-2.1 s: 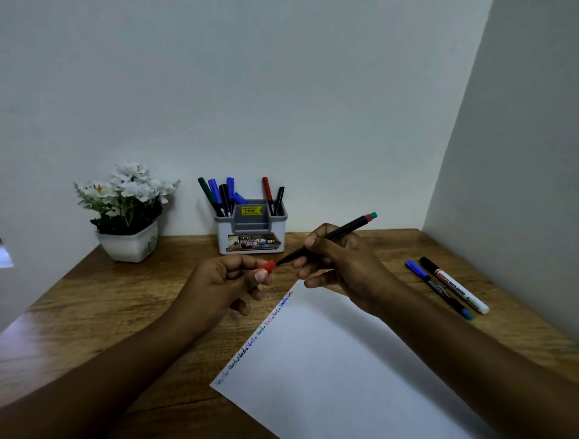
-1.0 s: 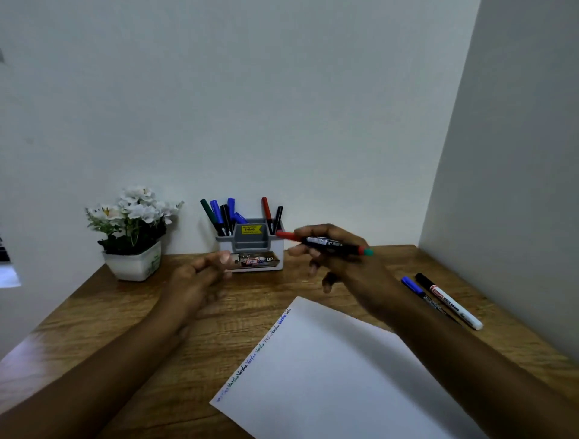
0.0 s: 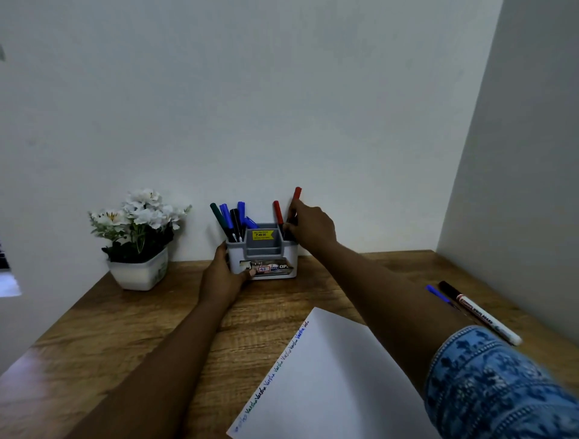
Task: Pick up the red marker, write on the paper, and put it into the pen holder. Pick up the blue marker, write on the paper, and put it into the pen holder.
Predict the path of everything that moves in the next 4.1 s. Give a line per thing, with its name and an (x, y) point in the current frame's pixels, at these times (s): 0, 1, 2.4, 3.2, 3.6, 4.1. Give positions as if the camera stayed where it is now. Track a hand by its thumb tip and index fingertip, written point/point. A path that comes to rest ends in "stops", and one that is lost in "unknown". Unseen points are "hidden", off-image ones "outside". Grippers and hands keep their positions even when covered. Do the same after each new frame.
red marker with black barrel: (291, 215) (289, 230) stops
blue marker with black barrel: (448, 301) hidden (437, 306) (354, 347) (350, 343) (385, 338)
left hand: (257, 268)/(231, 241) (257, 271)/(233, 245) (313, 389)/(308, 336) (301, 328)/(307, 320) (299, 325)/(304, 313) (301, 333)/(306, 324)
right hand: (287, 222)/(292, 213) (327, 232)/(316, 196) (431, 300)/(441, 298) (317, 327)/(320, 315) (318, 320)/(321, 312) (348, 298)/(336, 288)

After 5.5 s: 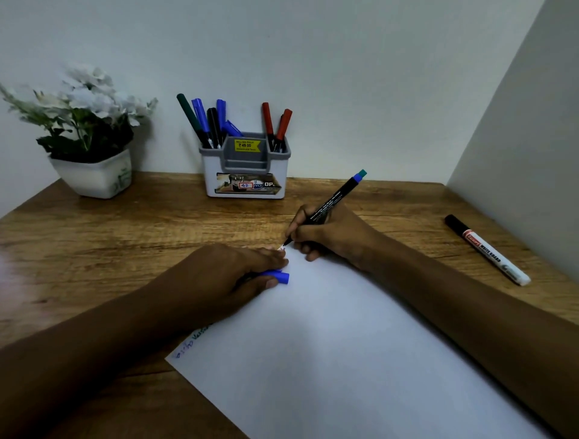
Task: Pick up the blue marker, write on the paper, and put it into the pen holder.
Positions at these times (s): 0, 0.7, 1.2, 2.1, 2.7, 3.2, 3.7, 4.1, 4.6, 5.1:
blue marker with black barrel: (326, 207) (328, 205) (330, 204) (331, 202) (347, 196) (365, 190) (352, 190) (314, 213) (317, 209) (357, 169)
left hand: (279, 281)/(296, 252) (279, 280)/(298, 252) (279, 280)/(298, 253) (276, 281)/(295, 255) (280, 282)/(292, 251) (264, 250)/(275, 247) (254, 216)/(267, 218) (263, 219)/(279, 224) (256, 224)/(271, 216) (221, 191)/(217, 178)
right hand: (291, 234)/(289, 234) (293, 232)/(291, 235) (295, 230)/(293, 233) (296, 228)/(293, 230) (308, 210)/(307, 211) (325, 196)/(313, 195) (320, 188)/(319, 197) (289, 214)/(289, 220) (293, 211)/(303, 209) (340, 175)/(331, 158)

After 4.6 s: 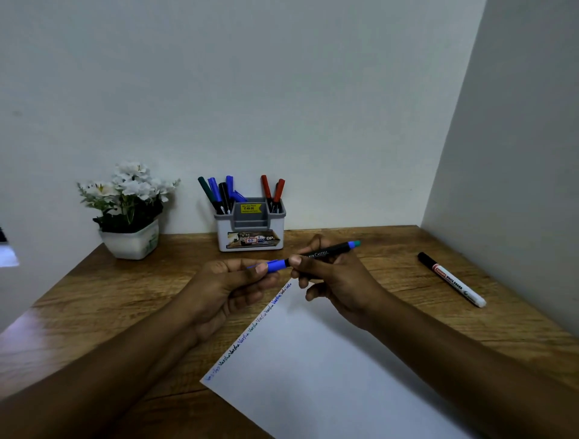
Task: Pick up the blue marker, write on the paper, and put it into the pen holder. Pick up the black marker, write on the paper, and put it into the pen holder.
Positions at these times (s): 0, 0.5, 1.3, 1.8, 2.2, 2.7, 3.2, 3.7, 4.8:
blue marker with black barrel: (306, 258) (331, 227) (290, 173) (278, 207) stops
white whiteboard marker with black cap: (451, 280) (451, 280) (451, 280) (451, 280) (451, 280) (453, 279) (359, 286) (291, 281) (294, 275)
left hand: (263, 272)/(273, 265) (235, 249)/(231, 239) (242, 242)/(218, 213) (241, 240)/(218, 214) (242, 245)/(218, 226) (281, 310)/(259, 276) (284, 317)/(260, 278) (264, 262)/(272, 256) (239, 242)/(251, 239)
right hand: (289, 260)/(295, 258) (321, 232)/(313, 220) (283, 176)/(301, 160) (285, 190)/(298, 162) (328, 221)/(330, 196) (436, 269)/(451, 258) (345, 275)/(350, 274) (284, 286)/(289, 275) (284, 266)/(289, 277)

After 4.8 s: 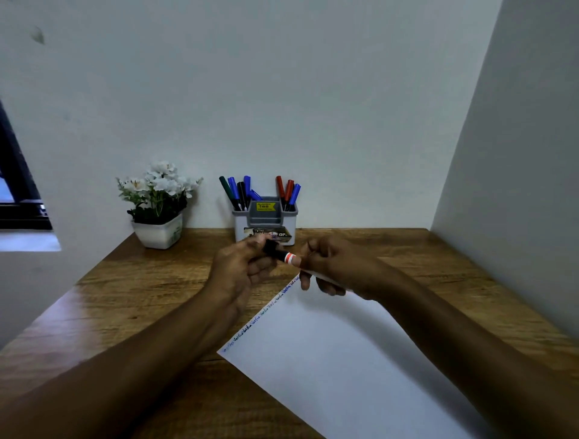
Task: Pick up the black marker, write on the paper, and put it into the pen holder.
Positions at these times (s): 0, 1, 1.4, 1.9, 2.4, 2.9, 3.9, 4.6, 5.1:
white whiteboard marker with black cap: (302, 264) (334, 233) (330, 245) (328, 246) (328, 248) (327, 247) (329, 245) (327, 248) (337, 240)
left hand: (255, 234)/(265, 232) (295, 281)/(302, 280) (299, 292)/(308, 281) (297, 296)/(312, 278) (300, 298)/(315, 275) (299, 297)/(315, 276) (299, 299)/(314, 275) (299, 299)/(314, 274) (301, 284)/(309, 272)
right hand: (293, 256)/(298, 266) (319, 234)/(322, 246) (312, 258)/(317, 257) (311, 261)/(311, 262) (311, 262)/(312, 263) (312, 260)/(313, 263) (314, 258)/(315, 261) (314, 261)/(317, 264) (320, 250)/(324, 253)

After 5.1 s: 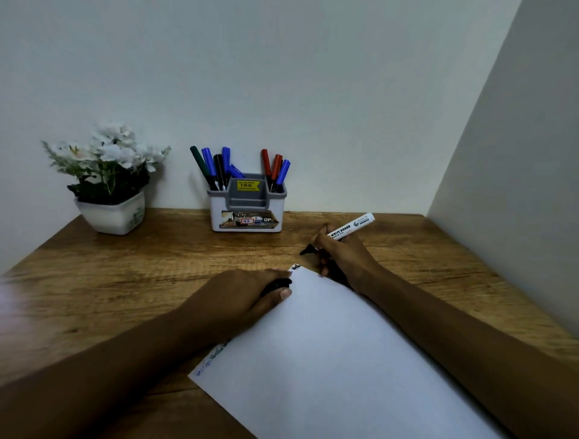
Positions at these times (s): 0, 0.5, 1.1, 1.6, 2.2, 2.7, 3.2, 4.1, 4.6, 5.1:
white whiteboard marker with black cap: (338, 234) (348, 209) (334, 219) (324, 222) (299, 272) (305, 150) (291, 157) (279, 183) stops
white sheet of paper: (353, 372) (353, 372) (353, 372) (353, 372) (353, 372) (353, 372) (353, 372) (353, 372) (325, 371) (303, 378)
left hand: (293, 288)/(301, 268) (260, 235)/(265, 236) (268, 237)/(275, 236) (266, 233)/(272, 222) (264, 227)/(276, 210) (249, 219)/(189, 180) (242, 216)/(216, 187) (233, 287)/(226, 256) (252, 331)/(252, 284) (251, 337)/(251, 279)
right hand: (313, 240)/(318, 245) (314, 218)/(319, 210) (319, 215)/(310, 223) (313, 211)/(299, 225) (293, 267)/(288, 269) (300, 152)/(330, 116) (284, 157)/(308, 119) (323, 326)/(313, 304) (293, 315)/(305, 283) (278, 310)/(292, 275)

